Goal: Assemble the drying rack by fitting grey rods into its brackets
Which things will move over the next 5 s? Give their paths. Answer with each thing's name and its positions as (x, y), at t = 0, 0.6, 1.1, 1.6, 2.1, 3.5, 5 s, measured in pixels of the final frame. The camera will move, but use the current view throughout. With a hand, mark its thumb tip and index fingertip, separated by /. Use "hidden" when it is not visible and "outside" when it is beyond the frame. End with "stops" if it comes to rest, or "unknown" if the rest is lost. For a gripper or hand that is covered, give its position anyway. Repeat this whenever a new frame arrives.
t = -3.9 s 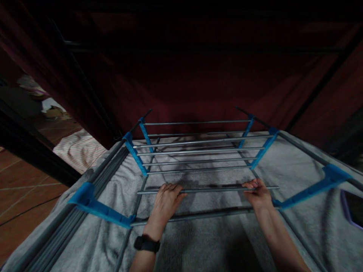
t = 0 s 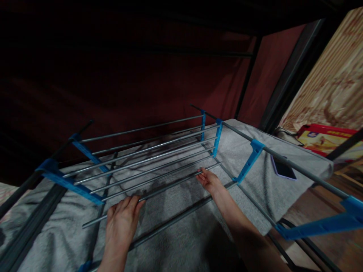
right hand: (201, 168)/(203, 170) (200, 170)/(202, 170) (199, 171)/(200, 171) (200, 171)/(201, 170) (201, 170)/(202, 169) (201, 171)/(202, 169) (225, 164)/(222, 162)

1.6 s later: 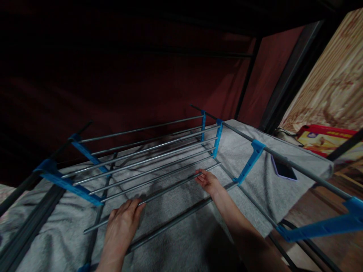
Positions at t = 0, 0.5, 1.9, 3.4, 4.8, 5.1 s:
right hand: (200, 172)/(201, 170) (201, 171)/(202, 170) (201, 172)/(202, 170) (225, 164)/(222, 162) (200, 169)/(200, 168) (200, 170)/(201, 170)

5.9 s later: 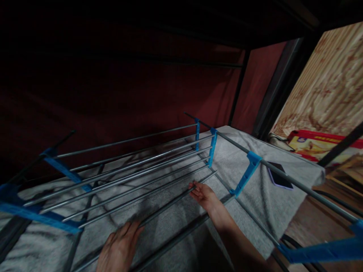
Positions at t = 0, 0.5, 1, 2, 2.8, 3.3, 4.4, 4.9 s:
grey metal rod: (164, 208) (161, 210) (161, 210) (157, 211) (161, 210) stops
right hand: (194, 184)/(196, 184) (203, 179)/(200, 180) (198, 180)/(199, 181) (194, 183)/(195, 182) (211, 177)/(207, 178) (213, 179)/(209, 181) (209, 177)/(209, 179) (203, 181)/(205, 180)

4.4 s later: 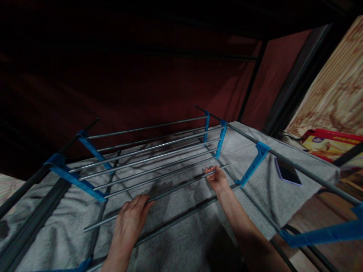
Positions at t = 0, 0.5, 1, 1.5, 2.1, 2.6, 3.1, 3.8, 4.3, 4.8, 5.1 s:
grey metal rod: (174, 189) (173, 190) (173, 190) (172, 190) (173, 188) (166, 194) (170, 197) (178, 207) (181, 208) (182, 206) (183, 205)
left hand: (152, 202)/(150, 201) (151, 203)/(149, 200) (151, 203)/(151, 201) (151, 203)/(151, 201) (151, 202)/(151, 200) (154, 203)/(156, 199) (160, 205)/(159, 201) (165, 217)/(161, 217) (167, 219)/(164, 218) (166, 221)/(162, 214) (167, 219)/(162, 211)
right hand: (215, 167)/(216, 168) (210, 170)/(212, 169) (208, 172)/(210, 169) (208, 170)/(210, 169) (205, 168)/(206, 167) (199, 174)/(200, 173) (204, 178)/(205, 176) (213, 188)/(214, 186) (217, 189)/(218, 186) stops

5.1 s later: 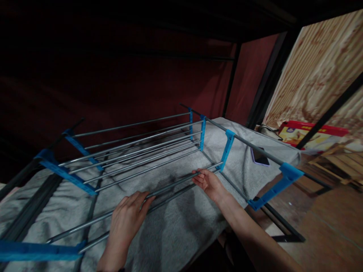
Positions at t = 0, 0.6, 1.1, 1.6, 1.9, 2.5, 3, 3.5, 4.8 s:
grey metal rod: (167, 188) (165, 185) (166, 187) (177, 192) (173, 195) (173, 194) (170, 197) (169, 196) (168, 194)
left hand: (152, 200)/(149, 196) (147, 197)/(147, 189) (153, 195)/(155, 190) (166, 204)/(163, 202) (162, 207)/(158, 207) (161, 205)/(159, 201) (157, 209)/(154, 206) (156, 206)/(153, 203) (157, 205)/(153, 200)
right hand: (199, 173)/(200, 171) (200, 171)/(200, 168) (203, 175)/(204, 172) (210, 178)/(210, 174) (206, 179)/(207, 174) (204, 175)/(206, 173) (201, 176)/(201, 174) (199, 174)/(200, 172) (200, 173)/(201, 171)

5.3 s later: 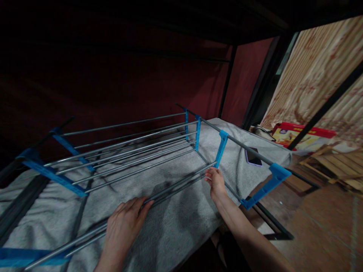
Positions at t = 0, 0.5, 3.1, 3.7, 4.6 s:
grey metal rod: (160, 194) (160, 194) (156, 194) (145, 199) (145, 198)
right hand: (210, 170)/(212, 169) (211, 166)/(215, 160) (120, 229)/(110, 219) (50, 254)/(22, 262) (31, 256)/(34, 254)

